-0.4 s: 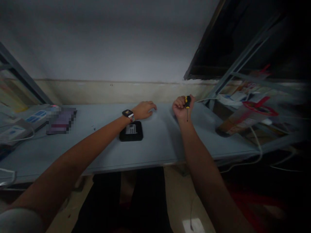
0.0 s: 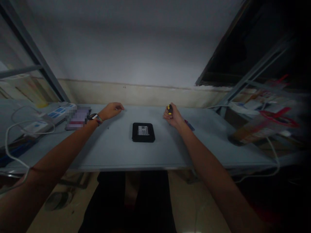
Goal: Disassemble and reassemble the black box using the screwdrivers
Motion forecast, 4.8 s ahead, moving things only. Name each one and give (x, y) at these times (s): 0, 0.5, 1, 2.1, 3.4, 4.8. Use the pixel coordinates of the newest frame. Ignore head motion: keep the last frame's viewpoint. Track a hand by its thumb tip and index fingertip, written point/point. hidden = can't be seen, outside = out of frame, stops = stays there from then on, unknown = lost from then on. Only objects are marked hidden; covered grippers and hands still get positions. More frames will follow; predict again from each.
black and yellow screwdriver: (170, 111) (122, 123) (116, 116) (141, 110) (138, 111) (138, 110)
tiny black screw: hidden (106, 127) (105, 125) (126, 116) stops
left hand: (121, 110)/(123, 111) (115, 113)/(120, 113) (116, 112)/(121, 113) (125, 118)/(127, 118) (124, 118)/(124, 118) (124, 116)/(124, 116)
right hand: (170, 99)/(170, 109) (126, 112)/(129, 116) (120, 108)/(122, 110) (147, 103)/(148, 107) (145, 104)/(145, 108) (146, 103)/(145, 106)

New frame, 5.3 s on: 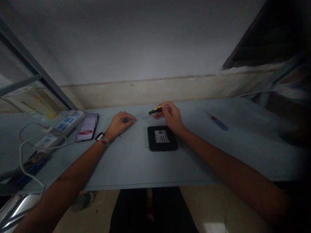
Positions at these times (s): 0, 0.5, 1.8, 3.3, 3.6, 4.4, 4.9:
black and yellow screwdriver: (151, 113) (151, 112) (158, 109) (159, 110) (160, 113) (162, 114) (164, 113)
tiny black screw: (136, 120) (136, 119) (147, 126) (156, 126) hidden hidden hidden
left hand: (135, 120)/(135, 121) (135, 120)/(135, 121) (136, 121)/(137, 116) (146, 135)/(147, 125) (164, 151)/(160, 125) (164, 152)/(160, 129) (164, 153)/(160, 129)
right hand: (161, 103)/(160, 106) (161, 105)/(160, 106) (162, 103)/(163, 99) (159, 107)/(160, 101) (156, 111)/(165, 104) (156, 108)/(166, 103) (160, 104)/(168, 101)

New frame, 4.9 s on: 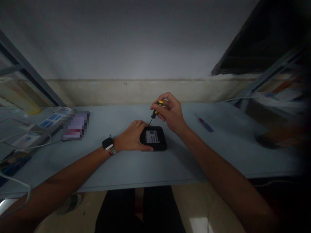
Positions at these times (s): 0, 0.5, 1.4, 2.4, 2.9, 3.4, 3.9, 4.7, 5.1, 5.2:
right hand: (151, 104)/(159, 102) (153, 104)/(147, 103) (147, 108)/(154, 104) (147, 109)/(150, 100) (148, 107)/(149, 101) (149, 108)/(152, 103) (146, 111)/(155, 106) (151, 105)/(147, 105) (147, 110)/(153, 105) (148, 109)/(150, 103)

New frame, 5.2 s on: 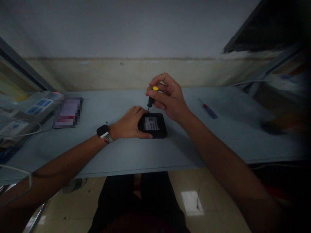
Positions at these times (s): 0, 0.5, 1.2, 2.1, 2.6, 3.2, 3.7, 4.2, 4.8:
right hand: (147, 91)/(150, 85) (152, 86)/(151, 87) (154, 82)/(149, 86) (149, 88)/(152, 90) (154, 81)/(148, 86) (153, 79)/(147, 82) (151, 81)/(152, 84) (153, 82)/(145, 83) (146, 87)/(153, 85)

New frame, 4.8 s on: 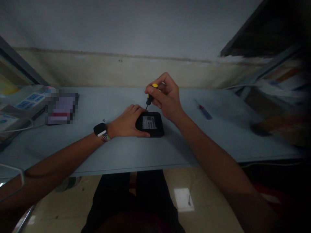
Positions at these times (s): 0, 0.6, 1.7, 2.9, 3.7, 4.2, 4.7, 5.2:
black box with white label: (150, 124) (150, 124) (150, 126) (151, 132) (151, 131) (150, 127) stops
black and yellow screwdriver: (150, 98) (150, 98) (165, 92) (109, 103) (118, 97) (158, 90) (155, 93) (155, 93)
tiny black screw: hidden hidden (103, 120) (103, 120) (104, 114) (139, 99) (137, 104) (136, 104)
left hand: (151, 138)/(149, 114) (151, 138)/(149, 115) (148, 142)/(150, 113) (151, 144)/(154, 124) (151, 144)/(156, 121) (151, 140)/(153, 117) (138, 109)/(135, 106) (137, 106)/(135, 109)
right hand: (145, 86)/(152, 84) (151, 82)/(153, 85) (171, 76)/(172, 84) (112, 91)/(115, 92) (126, 82)/(127, 85) (167, 81)/(168, 84) (163, 83)/(164, 85) (164, 81)/(164, 84)

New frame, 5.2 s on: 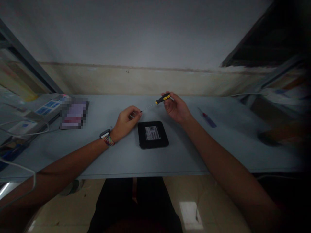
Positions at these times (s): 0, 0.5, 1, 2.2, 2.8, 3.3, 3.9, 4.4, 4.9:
black and yellow screwdriver: (159, 101) (160, 101) (161, 101) (160, 102) (162, 103) (159, 113) stops
tiny black screw: (141, 111) (142, 113) (143, 115) (145, 118) (146, 121) hidden hidden hidden hidden
left hand: (142, 113)/(140, 116) (142, 116)/(142, 117) (142, 116)/(143, 117) (144, 119)/(145, 119) (140, 114)/(143, 117) (146, 127)/(149, 124) stops
right hand: (168, 91)/(168, 93) (169, 90)/(168, 92) (172, 89)/(170, 92) (169, 94)/(167, 90) (171, 93)/(169, 90) (167, 106)/(160, 102) (165, 109)/(159, 106) stops

